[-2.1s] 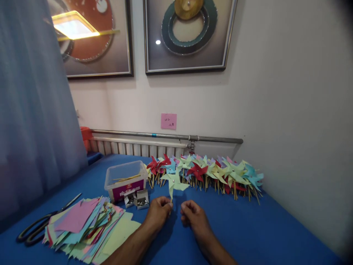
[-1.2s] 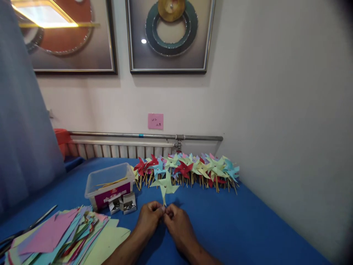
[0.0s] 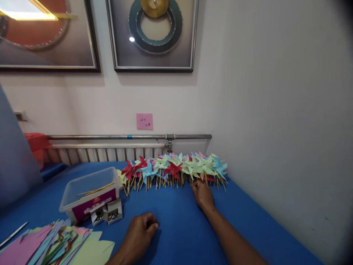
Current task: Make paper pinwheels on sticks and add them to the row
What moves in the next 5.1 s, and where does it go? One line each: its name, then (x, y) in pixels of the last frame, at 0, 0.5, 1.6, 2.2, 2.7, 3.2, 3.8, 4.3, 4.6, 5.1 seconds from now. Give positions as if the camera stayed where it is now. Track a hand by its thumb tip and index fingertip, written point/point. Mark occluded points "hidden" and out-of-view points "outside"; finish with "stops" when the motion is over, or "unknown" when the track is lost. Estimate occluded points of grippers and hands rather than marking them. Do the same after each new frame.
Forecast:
light green pinwheel paper square: (94, 252) (94, 252) (94, 252) (97, 253) (98, 249) (94, 249) (157, 212) (153, 207) (153, 210) (155, 213)
left hand: (156, 224)/(156, 229) (156, 224)/(156, 229) outside (86, 263)/outside outside outside (149, 208)/(152, 210) (146, 201)/(142, 205) (145, 202)/(141, 205) (143, 204)/(143, 206)
right hand: (193, 184)/(192, 186) (193, 184)/(192, 186) (144, 216)/(148, 227) (138, 225)/(143, 236) (136, 231)/(139, 241) (135, 231)/(139, 241) (155, 203)/(150, 206) (156, 201)/(152, 200) (153, 204)/(150, 203) (152, 205)/(150, 205)

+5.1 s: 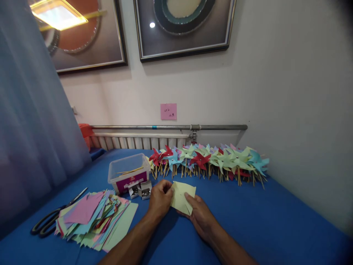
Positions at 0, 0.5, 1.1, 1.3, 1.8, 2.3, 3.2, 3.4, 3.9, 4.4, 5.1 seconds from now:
left hand: (173, 188)/(172, 190) (171, 190)/(175, 193) (176, 191)/(177, 197) (177, 192)/(179, 193) (182, 196)/(175, 197) (180, 195)/(173, 196) (180, 196)/(173, 197) (181, 198)/(174, 197) (181, 197)/(174, 197) (182, 198)/(176, 198) (181, 200)/(177, 200)
right hand: (183, 191)/(179, 190) (183, 190)/(179, 191) (182, 192)/(181, 190) (183, 191)/(182, 189) (180, 194)/(177, 190) (181, 192)/(178, 190) (182, 192)/(181, 199) (190, 184)/(189, 192) (190, 184)/(186, 185) (182, 190)/(183, 187) (182, 192)/(179, 188)

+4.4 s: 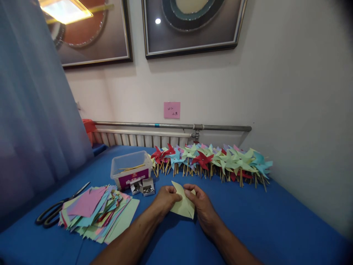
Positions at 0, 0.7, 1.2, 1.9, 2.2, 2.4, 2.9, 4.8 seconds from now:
right hand: (185, 189)/(185, 186) (184, 190)/(181, 187) (185, 191)/(180, 185) (186, 196)/(182, 187) (186, 195)/(183, 190) (186, 195)/(184, 190) (185, 189)/(182, 191) unknown

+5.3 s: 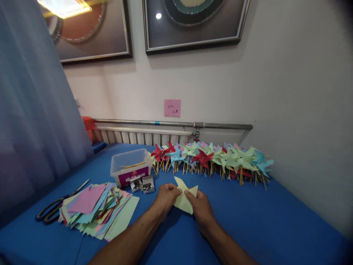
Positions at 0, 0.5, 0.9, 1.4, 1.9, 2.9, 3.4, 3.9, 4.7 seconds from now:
light green pinwheel paper square: (184, 195) (184, 195) (184, 195) (183, 197) (176, 188) (182, 193) stops
left hand: (183, 189)/(177, 192) (184, 190)/(178, 192) (183, 187)/(179, 191) (184, 191)/(177, 193) (176, 184)/(172, 184) (182, 189)/(176, 191) stops

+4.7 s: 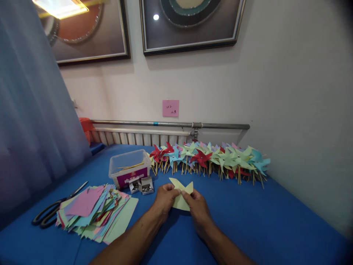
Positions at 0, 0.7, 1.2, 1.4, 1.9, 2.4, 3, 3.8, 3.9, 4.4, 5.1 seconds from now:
light green pinwheel paper square: (181, 194) (181, 195) (181, 196) (181, 196) (173, 186) (174, 187) (173, 187) (177, 189) (177, 189) (178, 189) (175, 187)
left hand: (183, 190)/(176, 192) (184, 192)/(177, 193) (183, 194)/(181, 191) (183, 195)/(184, 192) (175, 183)/(174, 181) (177, 184)/(176, 185) (175, 182)/(174, 182) (180, 187)/(179, 186) (180, 188)/(179, 186) (182, 189)/(180, 188) (179, 185)/(178, 187)
right hand: (181, 188)/(180, 188) (181, 191)/(179, 190) (180, 192)/(179, 190) (180, 191)/(178, 190) (182, 199)/(173, 191) (181, 192)/(178, 194) (179, 200)/(177, 192) (182, 191)/(183, 199) (182, 192)/(183, 199) (182, 193)/(183, 200) (182, 190)/(182, 195)

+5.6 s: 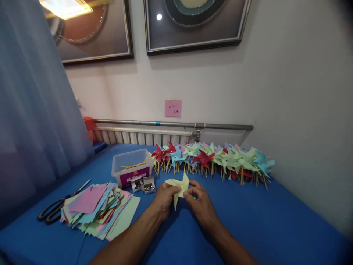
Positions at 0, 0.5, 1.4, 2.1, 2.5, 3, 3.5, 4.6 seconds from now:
light green pinwheel paper square: (180, 188) (183, 191) (184, 193) (184, 194) (187, 191) stops
left hand: (183, 188)/(181, 188) (187, 190)/(185, 191) (185, 192)/(181, 193) (186, 193)/(180, 193) (179, 185)/(178, 189) (145, 183)/(143, 183) (147, 187)/(145, 189) (148, 187)/(146, 190)
right hand: (185, 192)/(186, 199) (184, 189)/(181, 187) (183, 191)/(181, 189) (182, 191)/(181, 189) (185, 188)/(184, 188) stops

